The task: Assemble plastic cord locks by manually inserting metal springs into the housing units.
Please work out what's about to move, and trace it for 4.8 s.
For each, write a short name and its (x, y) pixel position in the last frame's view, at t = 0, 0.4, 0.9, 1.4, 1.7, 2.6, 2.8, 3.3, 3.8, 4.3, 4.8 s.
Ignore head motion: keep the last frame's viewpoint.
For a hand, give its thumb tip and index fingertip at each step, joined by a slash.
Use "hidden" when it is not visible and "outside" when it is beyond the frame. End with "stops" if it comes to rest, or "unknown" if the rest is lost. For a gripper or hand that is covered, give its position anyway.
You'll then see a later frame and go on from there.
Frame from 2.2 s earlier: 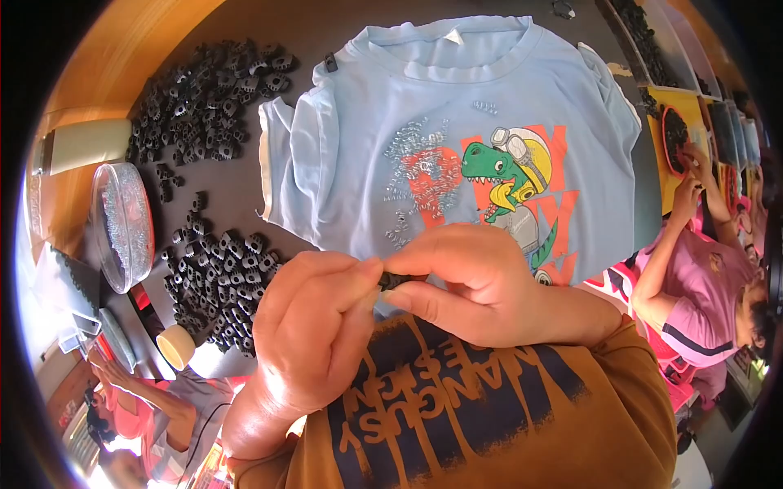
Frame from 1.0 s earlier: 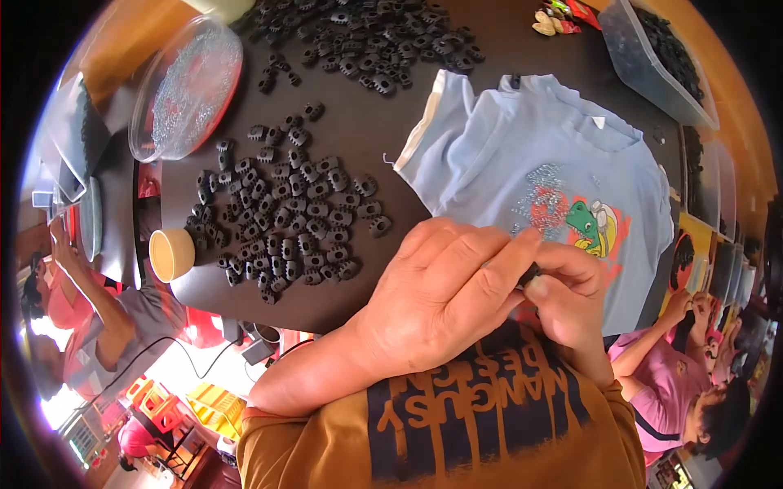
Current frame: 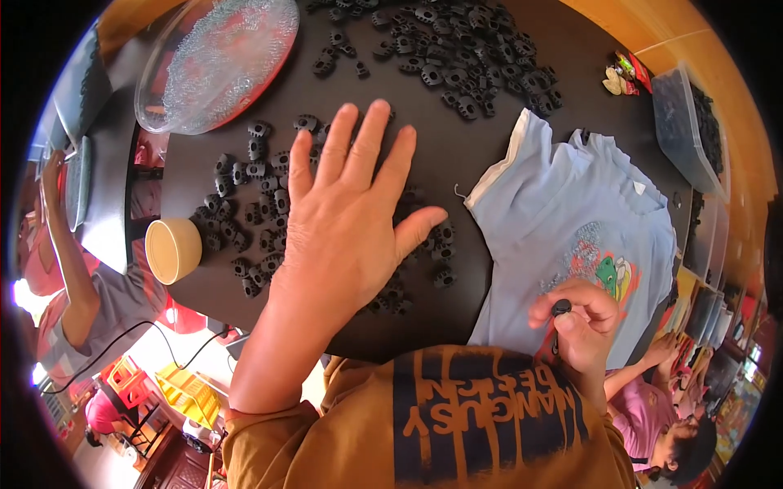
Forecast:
black plastic cord lock: (562, 308) (558, 308) (554, 314) (551, 316) (696, 239) hidden hidden hidden hidden hidden hidden
black cord lock housing: hidden hidden hidden hidden hidden (444, 214) (425, 214) (599, 272) (624, 336) (627, 323) (629, 333)
pile of black cord lock housings: (306, 214) (324, 221) (359, 228) stops
left hand: (426, 213)/(405, 135) (402, 240)/(380, 147) (363, 197)/(350, 136) (358, 77)/(355, 65) (337, 90)/(348, 73) (455, 356)/(475, 342) (464, 366)/(485, 352) (442, 356)/(468, 343) (509, 288)/(531, 281) (521, 286)/(529, 279) (525, 275)/(526, 277)
right hand: (560, 320)/(553, 298) (557, 321)/(549, 299) (549, 327)/(546, 305) (548, 337)/(548, 315) (690, 259)/(692, 237) (542, 240)/(546, 217) (441, 222)/(446, 211) (581, 276)/(572, 254) (603, 343)/(605, 315) (604, 334)/(607, 311) (616, 330)/(606, 328)

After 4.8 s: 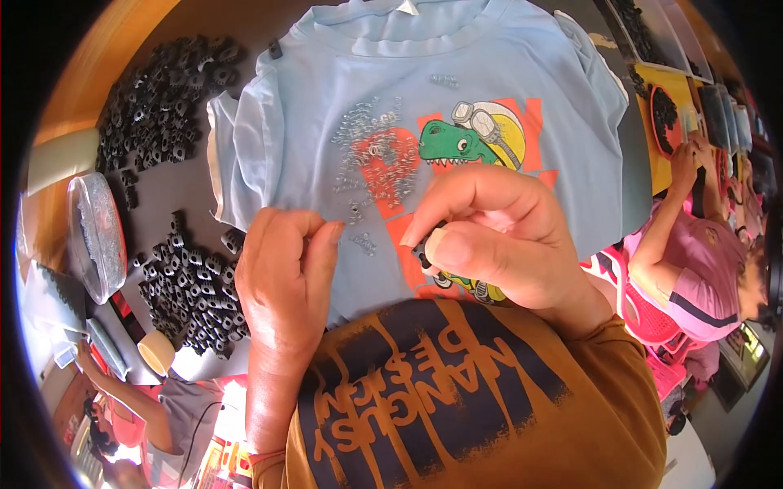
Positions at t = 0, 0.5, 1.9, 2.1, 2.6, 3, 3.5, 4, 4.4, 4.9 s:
black cord lock housing: (427, 251) (406, 266) (401, 245) (403, 245) (398, 251) (393, 258) (397, 269) (397, 260) (398, 268) (401, 262)
black cord lock plunger: hidden hidden hidden hidden hidden hidden (315, 275) (354, 255) (366, 270) (372, 264)
small metal spring: hidden hidden hidden (362, 261) (370, 255) (375, 256) (387, 270) (386, 259) stops
left hand: (327, 228)/(316, 235) (337, 243)/(327, 255) (340, 263)/(336, 262) (349, 268)/(343, 263) (358, 264)/(342, 258) (364, 259)/(358, 249) (322, 279)/(344, 221) (350, 264)/(353, 181) (365, 276)/(351, 187) (363, 272)/(359, 253)
right hand: (435, 244)/(421, 246) (395, 295)/(381, 266) (397, 266)/(390, 223) (397, 274)/(387, 231) (411, 260)/(387, 237) (402, 281)/(380, 251) (404, 291)/(386, 258) (403, 284)/(385, 250) (403, 289)/(388, 258) (408, 289)/(389, 252)

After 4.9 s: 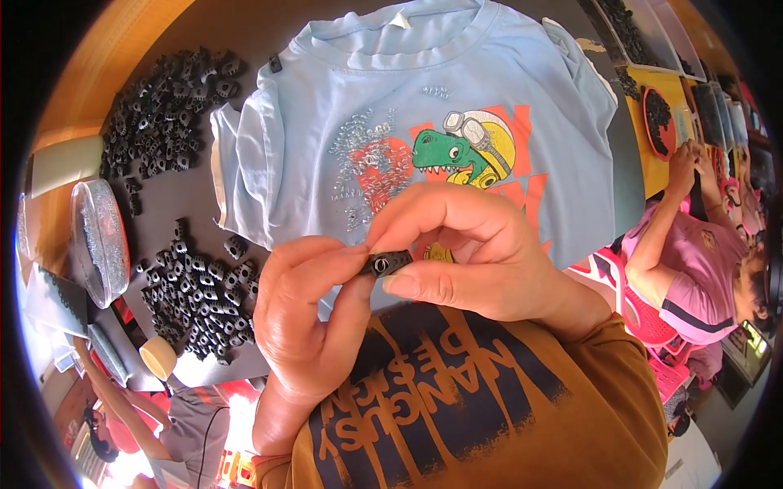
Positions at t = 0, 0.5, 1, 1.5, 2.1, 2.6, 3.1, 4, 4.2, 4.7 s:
black cord lock housing: (391, 262) (386, 270) (380, 270) (389, 245) (397, 234) hidden hidden hidden hidden hidden
black cord lock plunger: (366, 267) (354, 278) (364, 271) (370, 244) (386, 234) hidden hidden hidden hidden hidden
left hand: (358, 275)/(353, 255) (345, 297)/(338, 266) (343, 285)/(345, 264) (353, 264)/(363, 236) (363, 253)/(377, 230) (402, 266)/(384, 221) (361, 300)/(330, 273) (314, 316)/(296, 309) (304, 308)/(292, 301) (205, 271)/(188, 254)
right hand: (400, 289)/(381, 253) (394, 289)/(379, 261) (393, 284)/(375, 256) (396, 265)/(384, 236) (409, 252)/(399, 227) (427, 238)/(412, 222) (417, 218)/(400, 208) outside unknown

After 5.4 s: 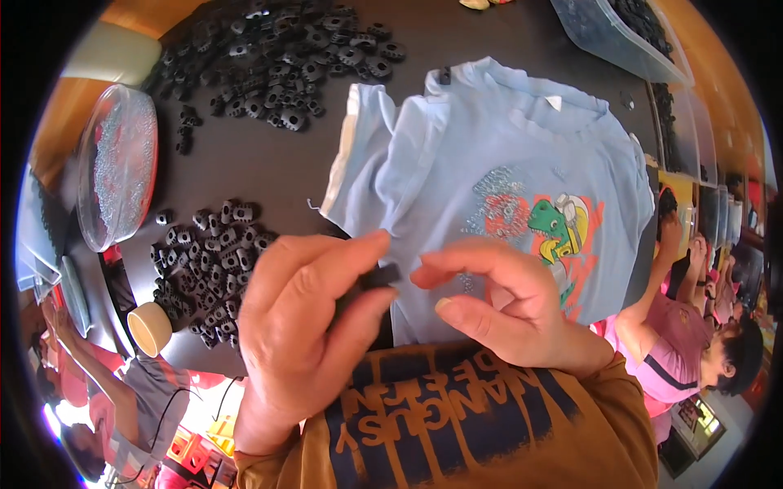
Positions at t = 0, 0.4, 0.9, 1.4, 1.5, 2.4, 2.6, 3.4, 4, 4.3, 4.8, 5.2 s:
black cord lock housing: (380, 276) (419, 305) (417, 326) (396, 441) (402, 445) (469, 318) (447, 324) (423, 336) (425, 330) (425, 335) (444, 316) (443, 322)
small metal spring: hidden hidden hidden hidden hidden (394, 303) (409, 342) (408, 333) (414, 332) (415, 336) (433, 317) (431, 323)
left hand: (368, 283)/(367, 238) (401, 317)/(403, 269) (381, 337)/(376, 317) (422, 253)/(439, 235) (433, 247)/(449, 227) (383, 320)/(378, 306) (392, 360)/(383, 344) (391, 346)/(385, 345) (262, 183)/(262, 168) (251, 139)/(257, 117) (260, 147)/(259, 134) (258, 155)/(255, 139)
right hand: (439, 312)/(425, 268) (439, 326)/(433, 294) (431, 342)/(425, 309) (418, 437)/(414, 421) (422, 442)/(420, 424) (468, 339)/(467, 305) (449, 343)/(446, 311) (431, 347)/(422, 326) (433, 342)/(419, 318) (432, 346)/(422, 323) (447, 333)/(437, 308) (450, 340)/(435, 312)

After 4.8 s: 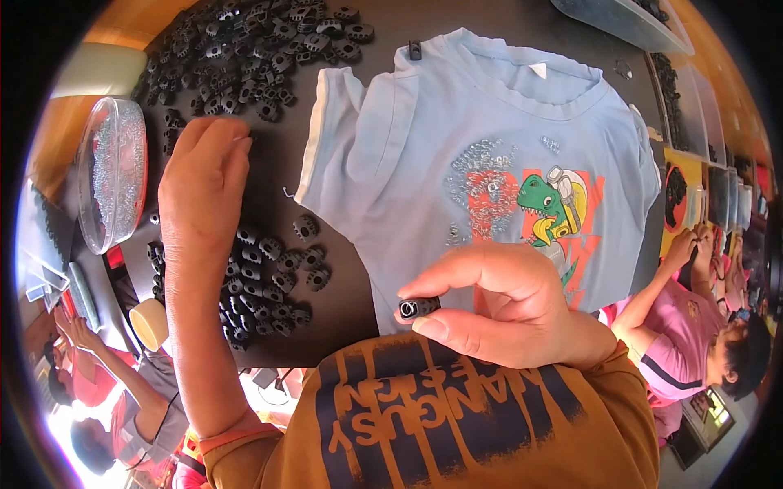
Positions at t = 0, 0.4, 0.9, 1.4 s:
black cord lock housing: (420, 307) (419, 313) (421, 319) (415, 324)
small metal spring: (407, 308) (407, 314) (410, 321) (399, 325)
black cord lock plunger: hidden (251, 141) (291, 208) (379, 329)
left hand: (239, 144)/(238, 131) (238, 151)/(235, 136) (311, 278)/(318, 248) (367, 343)/(373, 312)
right hand: (424, 325)/(410, 299) (429, 333)/(410, 303) (427, 340)/(411, 313) (427, 348)/(405, 320)

